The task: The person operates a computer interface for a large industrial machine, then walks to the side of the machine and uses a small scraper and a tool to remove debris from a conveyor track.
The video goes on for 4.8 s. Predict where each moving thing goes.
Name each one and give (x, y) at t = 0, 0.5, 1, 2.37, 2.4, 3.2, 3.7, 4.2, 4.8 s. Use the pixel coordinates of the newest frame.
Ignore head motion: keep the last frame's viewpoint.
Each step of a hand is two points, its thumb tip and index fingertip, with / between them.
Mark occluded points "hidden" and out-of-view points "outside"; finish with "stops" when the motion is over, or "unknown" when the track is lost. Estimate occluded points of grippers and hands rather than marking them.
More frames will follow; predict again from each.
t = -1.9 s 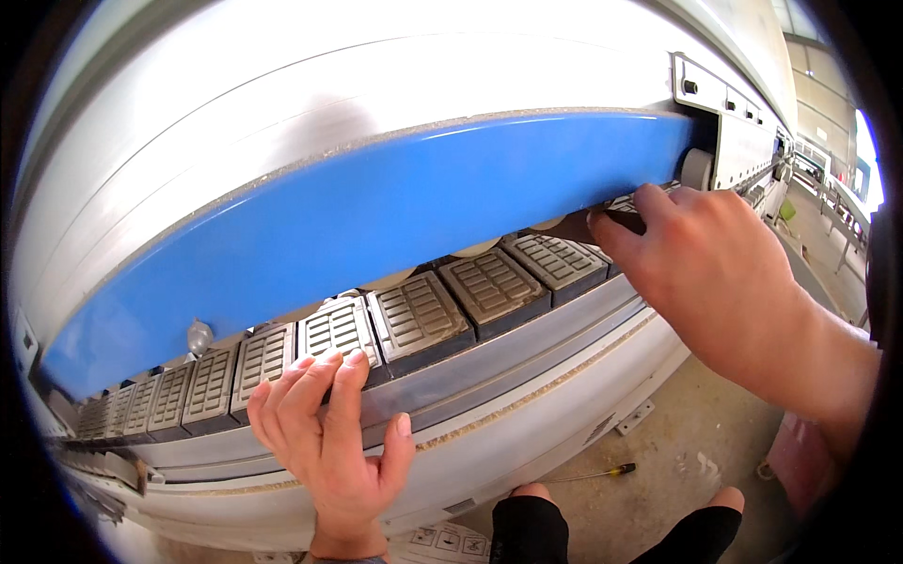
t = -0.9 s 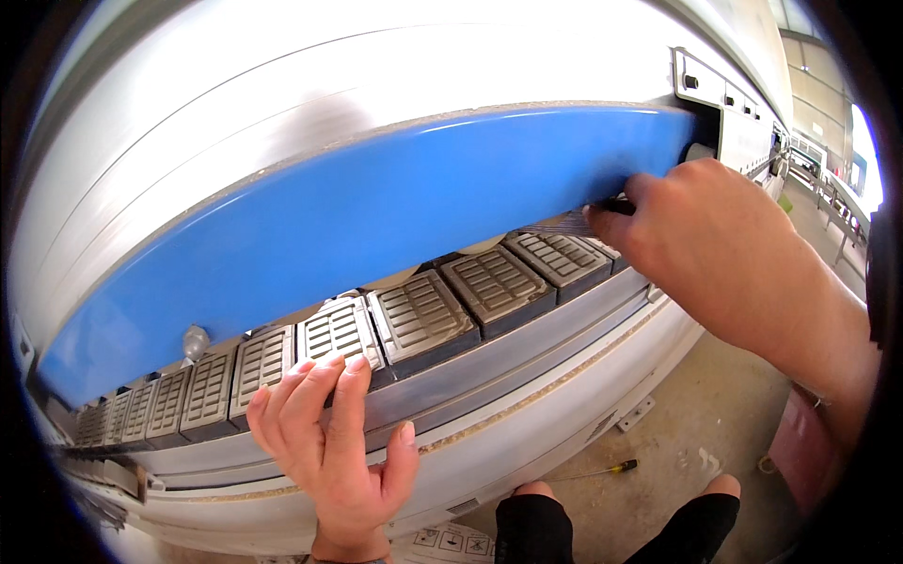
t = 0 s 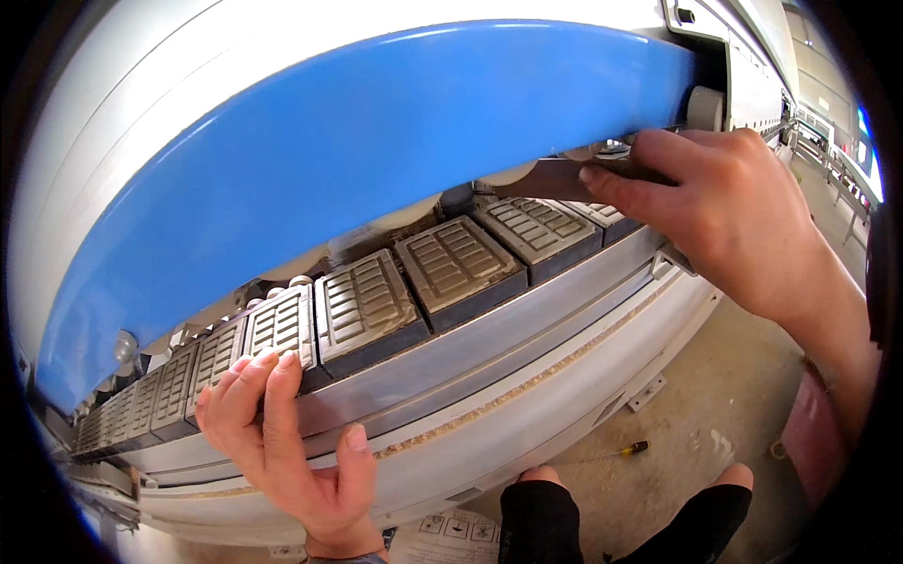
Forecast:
flat brown wood-grain scraper strip: (576, 179) (580, 185) (584, 183) (580, 157) (574, 156) (576, 167) (595, 163) stops
left hand: (358, 428)/(278, 359) (365, 434)/(268, 360) (352, 428)/(261, 358) (333, 434)/(230, 363) (333, 435)/(231, 363) (354, 433)/(244, 362) (372, 440)/(260, 363) (376, 440)/(270, 361) (382, 440)/(274, 360)
right hand: (655, 201)/(617, 177) (643, 208)/(620, 187) (656, 209)/(623, 181) (629, 163)/(635, 157) (627, 163)/(634, 156) (612, 170)/(618, 163) (619, 170)/(623, 156) (626, 167)/(629, 148) (637, 158)/(637, 136)

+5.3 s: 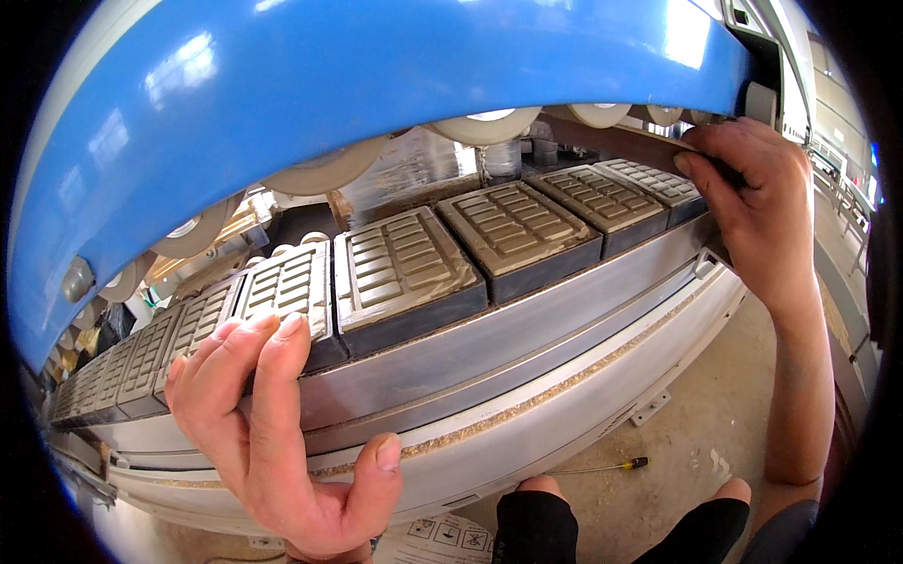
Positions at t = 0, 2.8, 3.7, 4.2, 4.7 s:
flat brown wood-grain scraper strip: (652, 148) (689, 473) (558, 523) (606, 487) (683, 429)
long screwdriver with yellow and black handle: (604, 470) (604, 470) (631, 469) (782, 365) (754, 320)
right hand: (703, 136)/(698, 112) (691, 484)/(684, 485) (625, 498)/(625, 488) (749, 431)/(753, 402) (800, 381)/(807, 352)

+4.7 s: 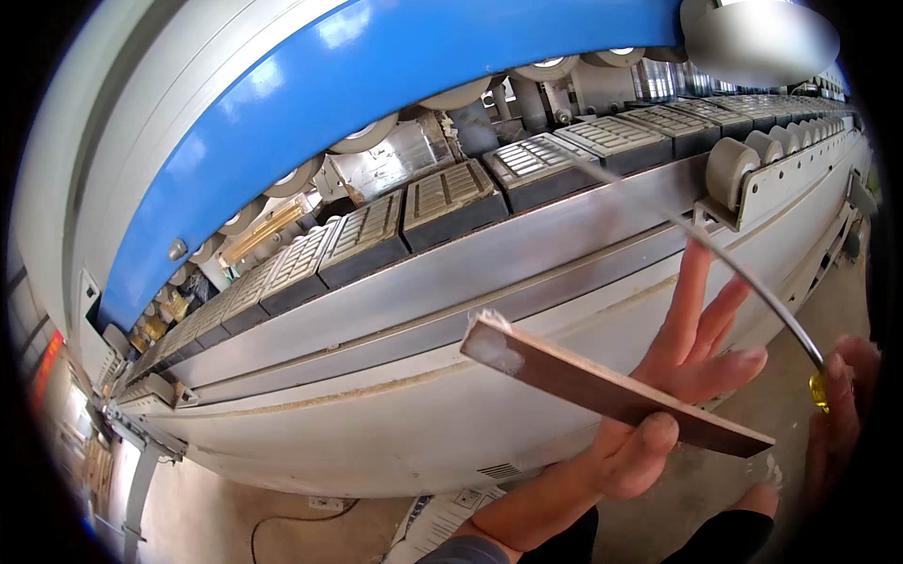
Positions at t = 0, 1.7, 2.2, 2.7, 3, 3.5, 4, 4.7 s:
flat brown wood-grain scraper strip: (618, 396) (569, 357) (615, 369) (675, 478) (645, 474) (642, 475) (638, 464) (722, 387)
long screwdriver with yellow and black handle: (755, 286) hidden (740, 237) (794, 501) (744, 527) (728, 529) (732, 532) (748, 499)
left hand: (645, 431)/(758, 360) (563, 374)/(743, 344) (652, 408)/(742, 249) (691, 489)/(704, 490) (650, 468)/(654, 477) (652, 469)/(648, 481) (647, 461)/(652, 469) (757, 427)/(762, 402)

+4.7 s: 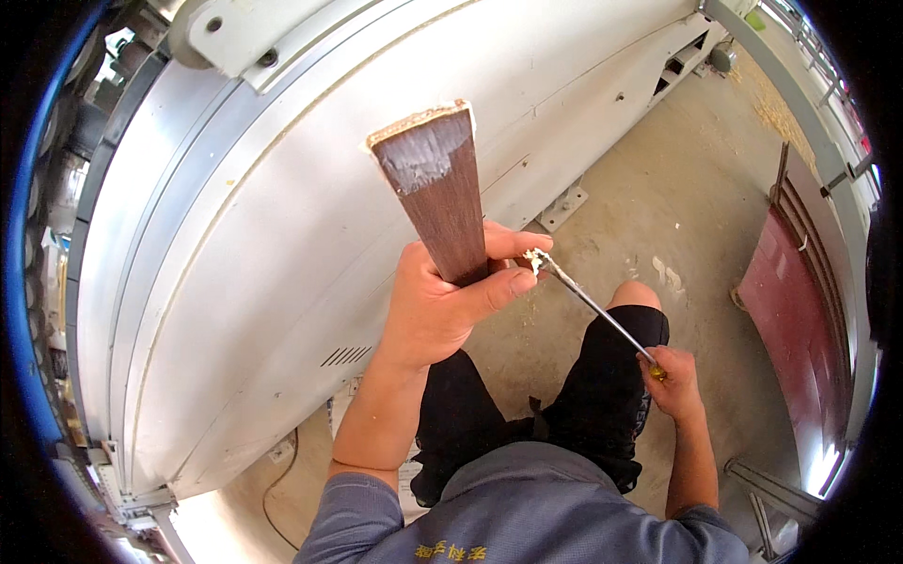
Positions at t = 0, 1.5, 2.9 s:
flat brown wood-grain scraper strip: (451, 233) (471, 256) (444, 291)
long screwdriver with yellow and black handle: (621, 330) (535, 21) (310, 40)
left hand: (532, 276)/(536, 239) (486, 268)/(490, 268) (466, 305)/(469, 305)
right hand: (644, 366)/(644, 357) (721, 230)/(692, 132) (608, 118)/(473, 16)

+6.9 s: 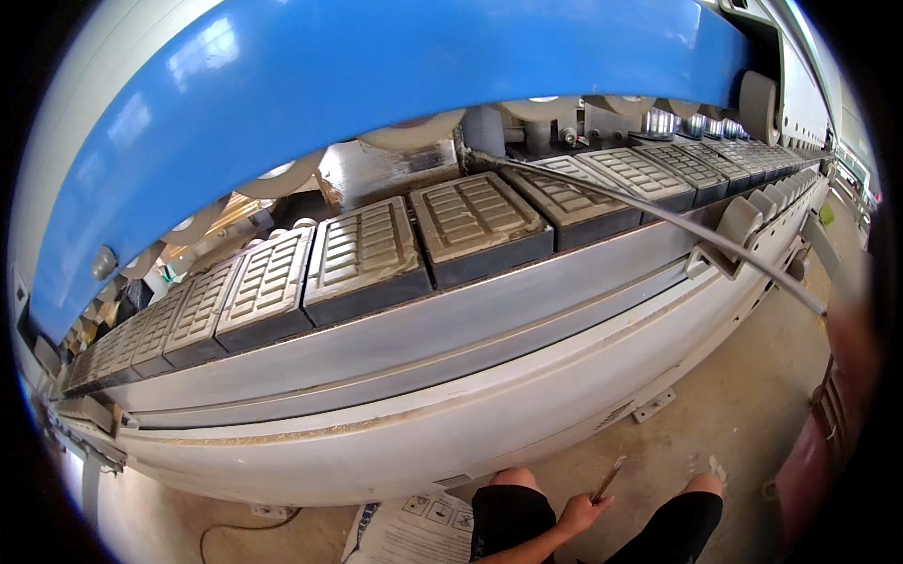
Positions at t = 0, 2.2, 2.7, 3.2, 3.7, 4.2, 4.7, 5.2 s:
flat brown wood-grain scraper strip: (604, 486) (626, 489) (534, 467) (600, 458) (693, 470) (730, 198) (628, 161) (619, 158)
long screwdriver with yellow and black handle: (727, 244) (668, 519) (708, 477) (637, 452) (621, 460) stops
left hand: (610, 501)/(602, 503) (673, 531)/(675, 504) (567, 450)/(567, 474) (633, 484)/(625, 485) (546, 489)/(543, 490) (609, 499)/(597, 507) (606, 497)/(592, 508) (608, 507)/(596, 510)
right hand: (821, 361)/(809, 321) (749, 533)/(754, 521) (711, 526)/(712, 512) (622, 475)/(627, 464) (681, 504)/(694, 482) (823, 273)/(809, 217) (733, 216)/(694, 149) (719, 184)/(668, 134)

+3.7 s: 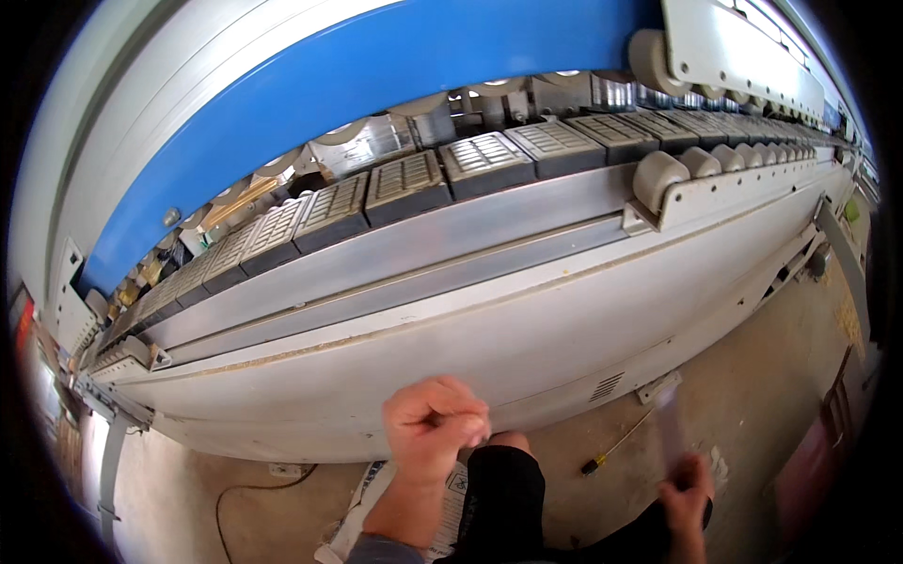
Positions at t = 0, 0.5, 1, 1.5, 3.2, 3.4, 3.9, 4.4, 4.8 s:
flat brown wood-grain scraper strip: (674, 448) (664, 155) (546, 128) (526, 126) hidden hidden hidden hidden hidden
left hand: (489, 417)/(488, 419) (599, 475)/(588, 482) (598, 473)/(584, 483) (599, 484)/(589, 487) (601, 494)/(596, 494) (603, 490)/(592, 495) (601, 492)/(596, 489) stops
right hand: (659, 483)/(675, 461) (776, 227)/(745, 165) (646, 166)/(595, 110) (612, 135)/(558, 101) unknown

